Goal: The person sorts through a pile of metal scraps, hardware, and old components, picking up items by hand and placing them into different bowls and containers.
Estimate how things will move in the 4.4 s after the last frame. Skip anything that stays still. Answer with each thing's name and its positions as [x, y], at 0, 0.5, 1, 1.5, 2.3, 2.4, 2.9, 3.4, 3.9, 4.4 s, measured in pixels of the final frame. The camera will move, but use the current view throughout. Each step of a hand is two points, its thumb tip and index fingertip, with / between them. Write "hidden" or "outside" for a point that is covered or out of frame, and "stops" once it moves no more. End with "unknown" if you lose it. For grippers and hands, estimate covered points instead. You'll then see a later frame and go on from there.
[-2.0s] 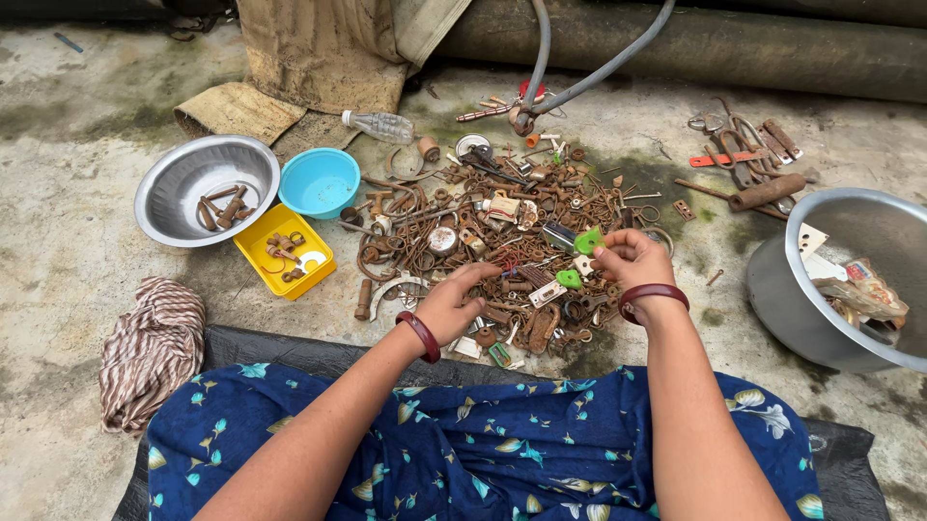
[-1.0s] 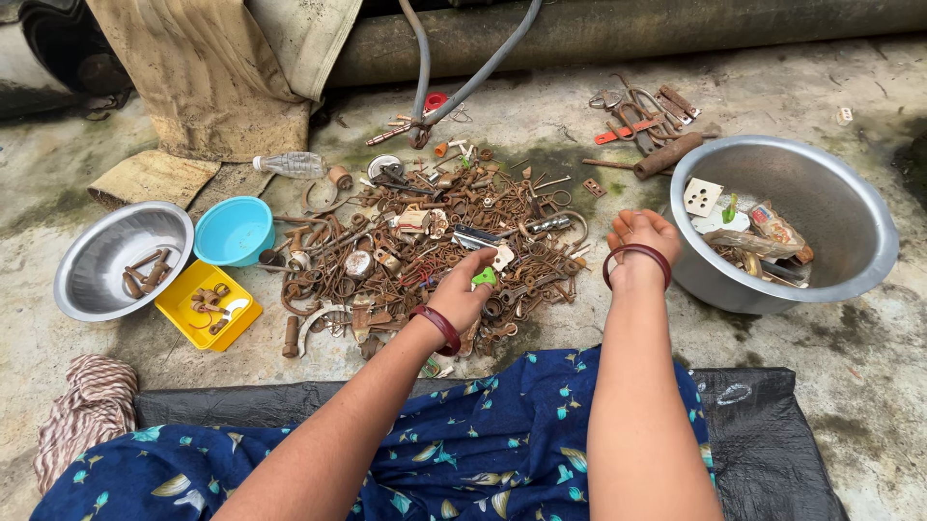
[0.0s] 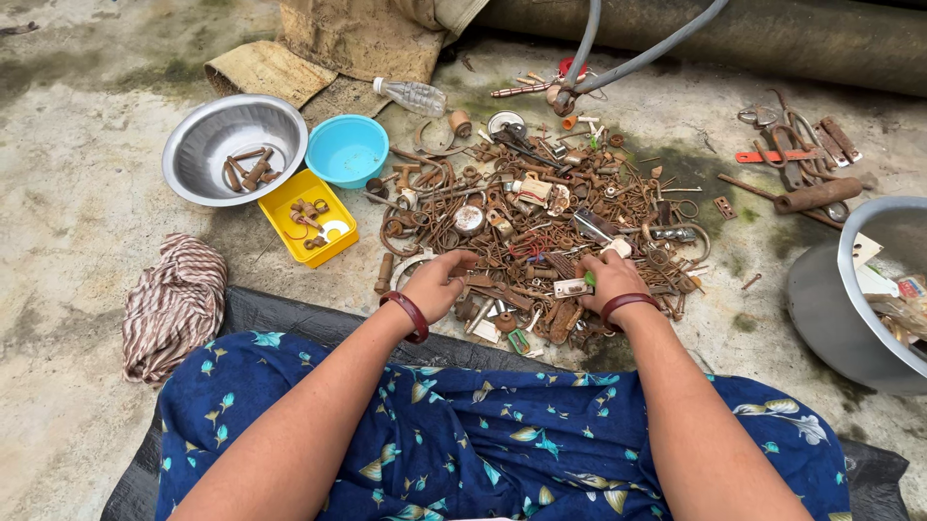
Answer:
thin red wire: [530, 262] [530, 262] [530, 262] [529, 263] [547, 223] [568, 212] [566, 223] [510, 259] [522, 245] [509, 247]
white rectangular plate: [572, 287] [574, 236] stops
left hand: [458, 282]/[474, 258] [480, 262]/[492, 248] [475, 254]/[489, 240] [477, 255]/[487, 242] [519, 285]/[533, 256] [511, 277]/[520, 272] [468, 238]/[477, 239] [494, 251]/[502, 245] [507, 263]/[522, 249] [487, 237]/[504, 241]
right hand: [590, 300]/[581, 278] [604, 246]/[618, 229] [592, 266]/[596, 256] [529, 268]/[536, 247] [565, 213]/[568, 198] [602, 197]/[608, 188] [642, 207]/[646, 192] [497, 290]/[501, 274] [526, 241]/[527, 229] [514, 263]/[514, 250]

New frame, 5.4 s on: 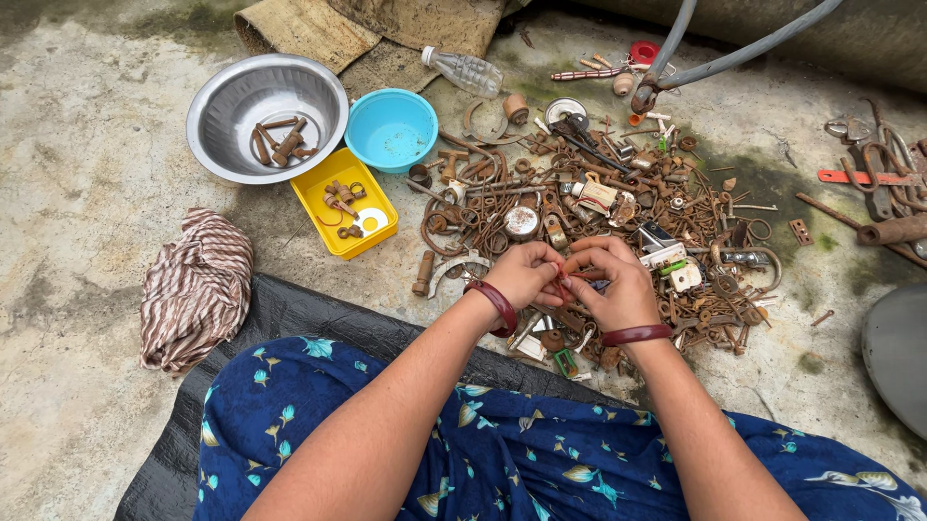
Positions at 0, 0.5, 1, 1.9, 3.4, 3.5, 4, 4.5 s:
thin red wire: [562, 278] [642, 239] [689, 138] hidden hidden hidden outside outside
left hand: [556, 266]/[563, 267] [541, 241]/[545, 223] [550, 261]/[563, 229] [537, 251]/[542, 216] [454, 200]/[451, 170] [453, 201]/[450, 176] [458, 207]/[449, 171] [465, 216]/[451, 177]
right hand: [569, 279]/[571, 267] [654, 246]/[656, 233] [755, 135]/[760, 122] [549, 286]/[581, 242] [422, 227]/[405, 199] [424, 223]/[415, 200] [479, 146]/[489, 132] [504, 106]/[513, 108]

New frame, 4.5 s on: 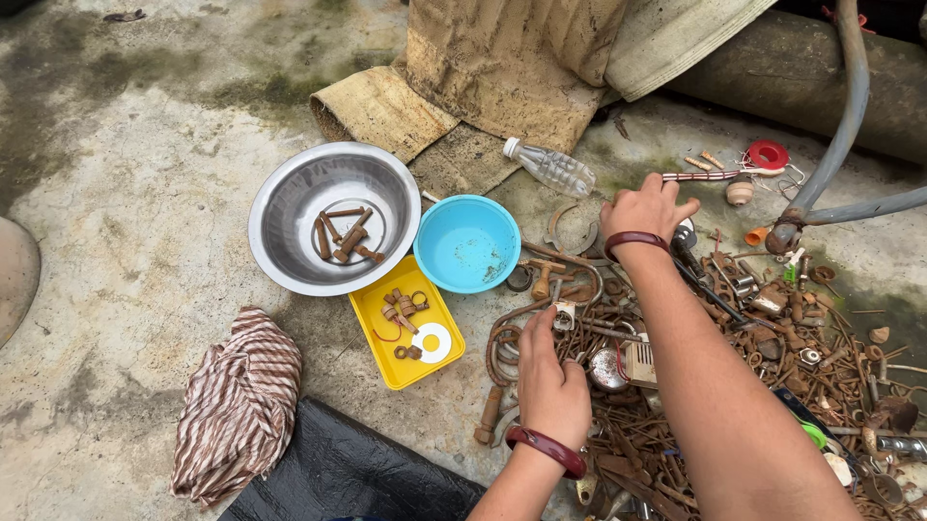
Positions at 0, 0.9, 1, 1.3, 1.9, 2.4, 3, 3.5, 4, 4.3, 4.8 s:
clear plastic bottle: [552, 168] [670, 325] [697, 354] [717, 444] [721, 491] [805, 455] [792, 443] outside outside stops
left hand: [563, 364]/[548, 310] [596, 358]/[589, 311] [611, 363]/[610, 313] [674, 414]/[670, 368] outside/[767, 499] outside/[867, 479] outside/[850, 481] outside/[892, 509] [808, 505]/[831, 472] [734, 475]/[757, 441] [629, 468]/[653, 425]
right hand: [605, 206]/[615, 207] [735, 331]/[721, 319] [771, 371]/[760, 357] [788, 502]/[811, 466] outside/[787, 513] outside/[897, 500] outside outside outside outside [764, 493]/[769, 450]

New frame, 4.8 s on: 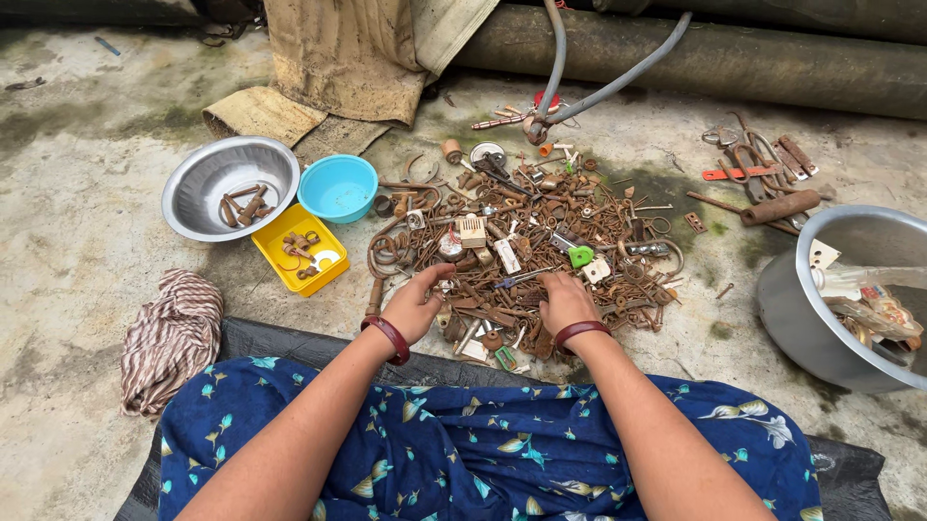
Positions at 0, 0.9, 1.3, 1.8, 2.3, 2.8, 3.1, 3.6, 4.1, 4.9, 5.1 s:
brown ridged flat piece: [533, 297] [516, 276] [496, 293] [491, 290] [599, 234] [787, 230] [907, 307] hidden hidden hidden hidden
metal tweezers with blue end: [524, 276] [524, 276] [524, 276] [524, 276] [524, 276] [524, 276] [524, 276] [524, 276] [524, 276] [509, 273] [503, 283]
left hand: [440, 296]/[451, 266] [470, 284]/[472, 275] [480, 295]/[479, 289] [464, 286]/[463, 285] [490, 305]/[496, 271] [557, 307]/[563, 282] [536, 299]/[540, 278] [456, 287]/[465, 265] [435, 299]/[444, 281] [449, 275]/[454, 268] [454, 280]/[460, 277]
right hand: [544, 305]/[542, 278] [526, 283]/[523, 269] [512, 289]/[507, 282] [535, 278]/[532, 272] [603, 253]/[602, 253] [766, 246]/[758, 243] [736, 246]/[728, 242] [554, 291]/[557, 280] [511, 320]/[496, 282] [535, 263]/[530, 255] [523, 271]/[518, 264]

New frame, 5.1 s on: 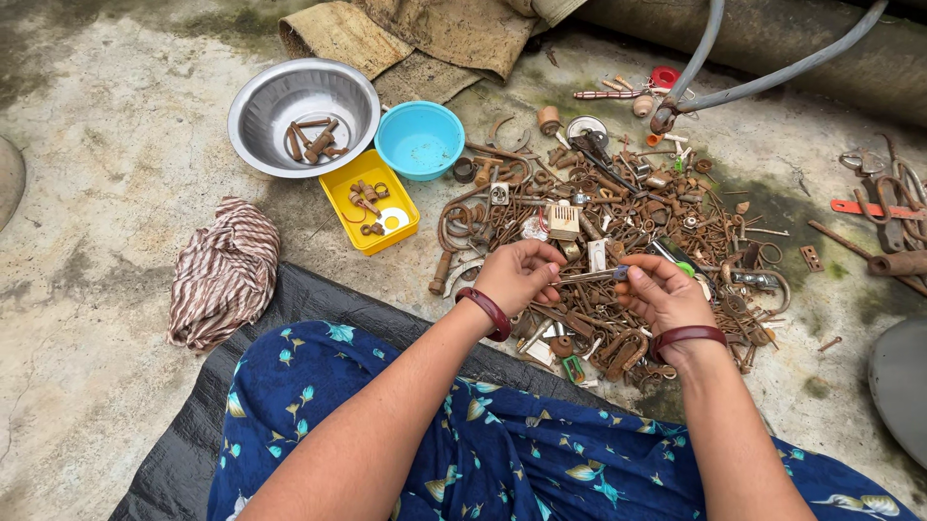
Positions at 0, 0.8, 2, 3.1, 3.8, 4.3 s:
metal tweezers with blue end: [591, 274] [581, 268] [577, 269] [636, 255] [573, 327] [593, 283]
left hand: [556, 268]/[560, 264] [541, 256]/[542, 240] [538, 263]/[544, 239] [560, 295]/[568, 255] [546, 279]/[558, 248] [547, 273]/[554, 243]
right hand: [633, 272]/[627, 262] [629, 274]/[624, 271] [626, 280]/[626, 269] [677, 286]/[670, 276] [614, 313]/[599, 306] [624, 307]/[630, 303]

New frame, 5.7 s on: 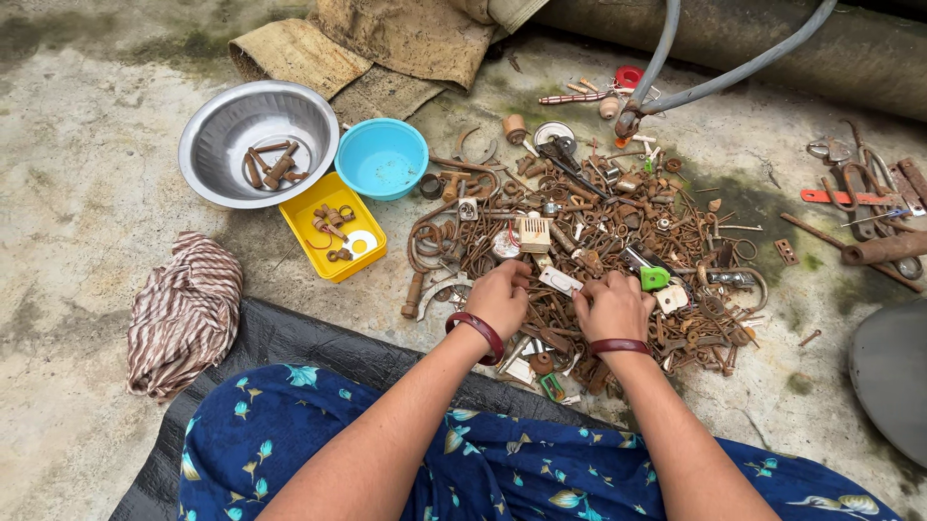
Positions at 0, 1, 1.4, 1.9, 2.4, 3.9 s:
cream slotted plastic box: [535, 234] [535, 260] [555, 285] [641, 319] [844, 308] hidden
left hand: [518, 289]/[525, 272] [510, 246]/[512, 243] [543, 290]/[545, 251] [646, 323]/[653, 275] [725, 343]/[732, 299] [503, 300]/[510, 284]
right hand: [576, 298]/[584, 291] [544, 282]/[547, 267] [627, 306]/[616, 289] [667, 340]/[656, 323] [874, 319]/[849, 321] [661, 319]/[670, 299]

